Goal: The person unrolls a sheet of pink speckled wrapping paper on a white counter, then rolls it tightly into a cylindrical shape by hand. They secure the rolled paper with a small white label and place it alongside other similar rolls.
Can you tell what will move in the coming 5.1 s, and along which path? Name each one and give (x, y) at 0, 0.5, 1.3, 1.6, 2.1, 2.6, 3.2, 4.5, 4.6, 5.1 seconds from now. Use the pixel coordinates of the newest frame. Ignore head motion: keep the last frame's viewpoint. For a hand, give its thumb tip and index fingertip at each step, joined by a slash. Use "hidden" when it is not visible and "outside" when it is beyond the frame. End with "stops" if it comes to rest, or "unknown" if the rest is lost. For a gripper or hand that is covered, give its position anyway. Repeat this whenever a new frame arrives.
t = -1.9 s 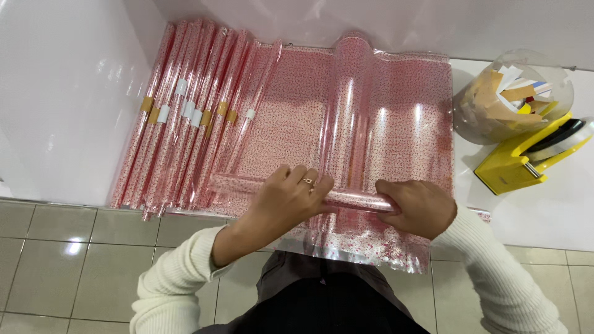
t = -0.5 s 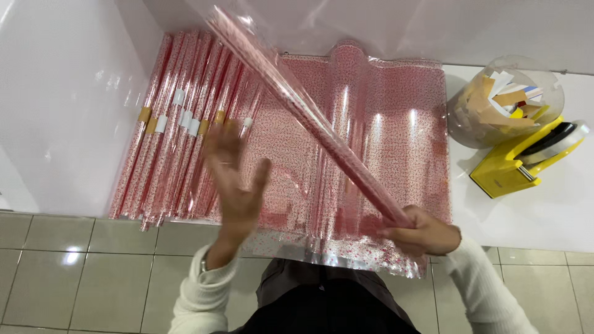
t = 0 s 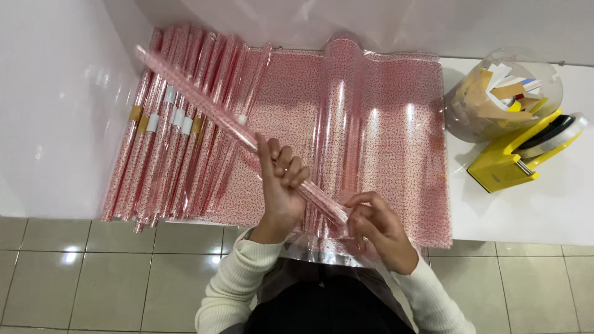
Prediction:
pink speckled wrapping paper roll: (251, 141) (240, 134) (254, 140) (258, 134) (253, 131) (233, 131) (220, 140) (272, 144) (279, 143) (271, 134)
left hand: (259, 143)/(273, 160) (257, 140)/(270, 163) (269, 139)/(275, 160) (279, 142)/(276, 168) (279, 138)/(277, 157) (257, 141)/(255, 172) (248, 152)/(245, 182) (302, 150)/(298, 175) (306, 148)/(302, 174) (279, 140)/(296, 157)
right hand: (353, 218)/(347, 206) (361, 240)/(340, 222) (325, 234)/(330, 234) (315, 268)/(314, 246) (324, 226)/(332, 231) (318, 264)/(312, 227) (309, 279)/(302, 245) (338, 252)/(345, 255) (338, 261)/(339, 260) (335, 240)/(340, 237)

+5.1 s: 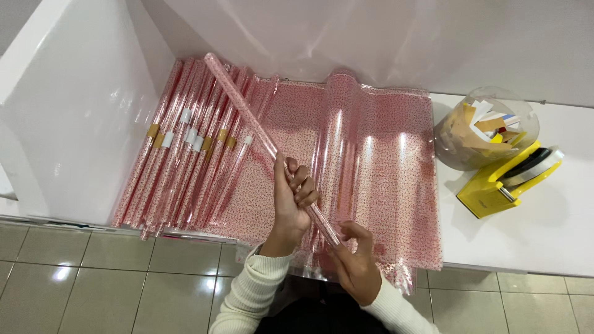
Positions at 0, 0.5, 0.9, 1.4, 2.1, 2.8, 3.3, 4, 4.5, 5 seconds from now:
pink speckled wrapping paper roll: (273, 152) (204, 123) (325, 195) (310, 171) (238, 148) (239, 146) (241, 148) (256, 148) (260, 145) (229, 134)
left hand: (280, 157)/(294, 173) (232, 157)/(258, 169) (312, 200)/(282, 189) (291, 161)/(259, 139) (257, 163)/(265, 162) (259, 163)/(267, 161) (262, 163)/(272, 162) (267, 164)/(279, 163) (276, 161)/(289, 165) (255, 154)/(259, 151)
right hand: (327, 253)/(333, 251) (357, 275)/(351, 251) (384, 206)/(383, 194) (384, 224)/(373, 211) (345, 247)/(336, 226) (326, 243)/(322, 228) (328, 244)/(326, 235) (331, 273)/(331, 232) (339, 247)/(333, 232) (336, 263)/(329, 242)

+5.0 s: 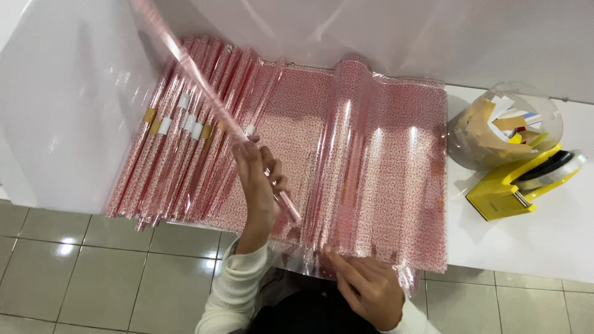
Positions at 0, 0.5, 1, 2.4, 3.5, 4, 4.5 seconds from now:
pink speckled wrapping paper roll: (230, 123) (360, 212) (353, 209) (253, 163) (229, 148) (227, 140) (366, 189)
left hand: (257, 147)/(261, 143) (317, 214)/(322, 207) (319, 202)/(320, 194) (245, 155)/(258, 153) (227, 153)/(242, 146) (227, 158)/(243, 170) (322, 185)/(309, 188)
right hand: (339, 265)/(333, 244) (391, 210)/(390, 205) (388, 218)/(385, 211) (327, 250)/(332, 238) (319, 253)/(321, 237) (356, 280)/(324, 251) (372, 250)/(380, 241)

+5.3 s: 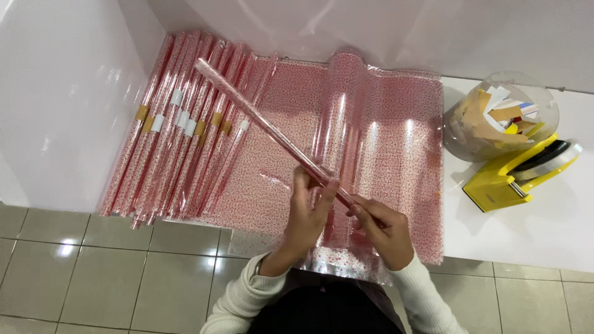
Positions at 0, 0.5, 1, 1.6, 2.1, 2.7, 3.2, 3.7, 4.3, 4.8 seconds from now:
pink speckled wrapping paper roll: (292, 151) (261, 153) (244, 158) (220, 150) (230, 150) (243, 153) (244, 146) (353, 198) (324, 181) (278, 131)
left hand: (335, 186)/(317, 164) (287, 171)/(292, 158) (252, 168)/(259, 149) (238, 169)/(244, 150) (240, 164)/(252, 153) (250, 163)/(266, 157) (249, 156)/(265, 151) (310, 218)/(317, 212) (294, 176)/(295, 166) (333, 189)/(344, 177)
right hand: (351, 208)/(345, 204) (338, 229)/(335, 208) (353, 246)/(340, 232) (349, 257)/(330, 225) (326, 268)/(327, 232) (328, 255)/(326, 239) (318, 287)/(311, 264) (385, 188)/(378, 179) (393, 205)/(387, 198) (355, 219)/(353, 205)

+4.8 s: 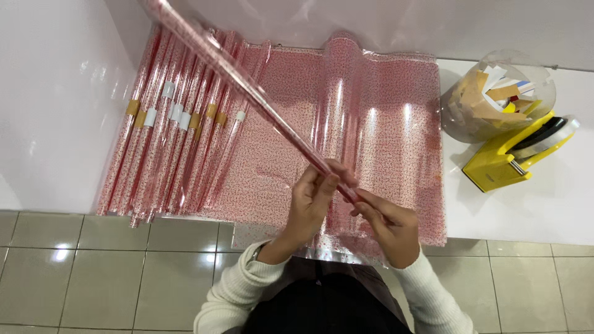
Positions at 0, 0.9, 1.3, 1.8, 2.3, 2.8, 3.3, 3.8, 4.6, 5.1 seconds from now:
pink speckled wrapping paper roll: (277, 121) (241, 142) (230, 135) (243, 118) (285, 134) (302, 135) (301, 134) (302, 133) (299, 151) (285, 165)
narrow white paper label: hidden hidden hidden hidden hidden hidden (508, 72) (568, 54) (373, 176) (368, 179)
left hand: (336, 177)/(346, 165) (253, 154)/(265, 149) (239, 155)/(254, 149) (265, 145)/(278, 142) (299, 150)/(305, 146) (326, 166)/(330, 164) (328, 174)/(332, 172) (332, 177)/(335, 176) (348, 185)/(336, 169) (339, 184)/(325, 172)
right hand: (358, 206)/(355, 193) (332, 228)/(339, 218) (327, 251)/(326, 217) (362, 247)/(340, 217) (399, 246)/(397, 245) (518, 95)/(512, 84) (503, 62)/(507, 63) (559, 51)/(567, 51) (375, 170)/(369, 166) (363, 183)/(355, 171)

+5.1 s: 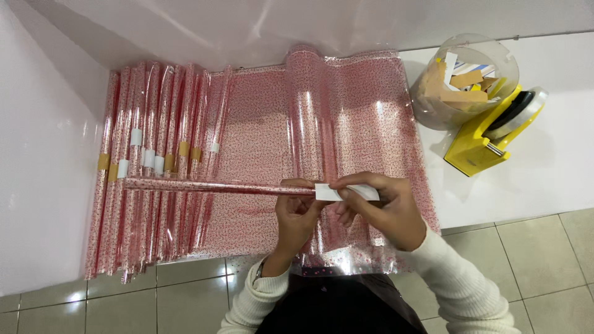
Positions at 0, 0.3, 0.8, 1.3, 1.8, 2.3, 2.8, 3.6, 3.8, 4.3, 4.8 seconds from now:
pink speckled wrapping paper roll: (265, 189) (265, 188) (264, 189) (264, 190) (268, 187) (264, 185) (264, 184) (264, 184) (262, 184) (278, 197) (281, 196)
narrow white paper label: (346, 192) (343, 179) (336, 185) (331, 182) (389, 133) (432, 97) (465, 69) stops
wide white paper label: hidden hidden hidden hidden hidden hidden hidden (476, 57) (477, 57) (483, 59) (358, 178)
left hand: (323, 198)/(306, 188) (325, 198)/(309, 187) (322, 201)/(308, 190) (328, 200)/(313, 189) (331, 203)/(318, 187) (327, 202)/(316, 188) (327, 201)/(315, 187) (329, 200)/(316, 187) (329, 201)/(317, 188) (333, 202)/(320, 192) (331, 197)/(314, 189)
right hand: (341, 198)/(331, 188) (346, 187)/(336, 177) (332, 190)/(328, 180) (328, 185)/(324, 178) (478, 77)/(457, 64) (486, 77)/(484, 73) (505, 79)/(494, 87) (505, 66)/(495, 64) (514, 67)/(499, 61) (487, 75)/(490, 59) (369, 191)/(355, 170)

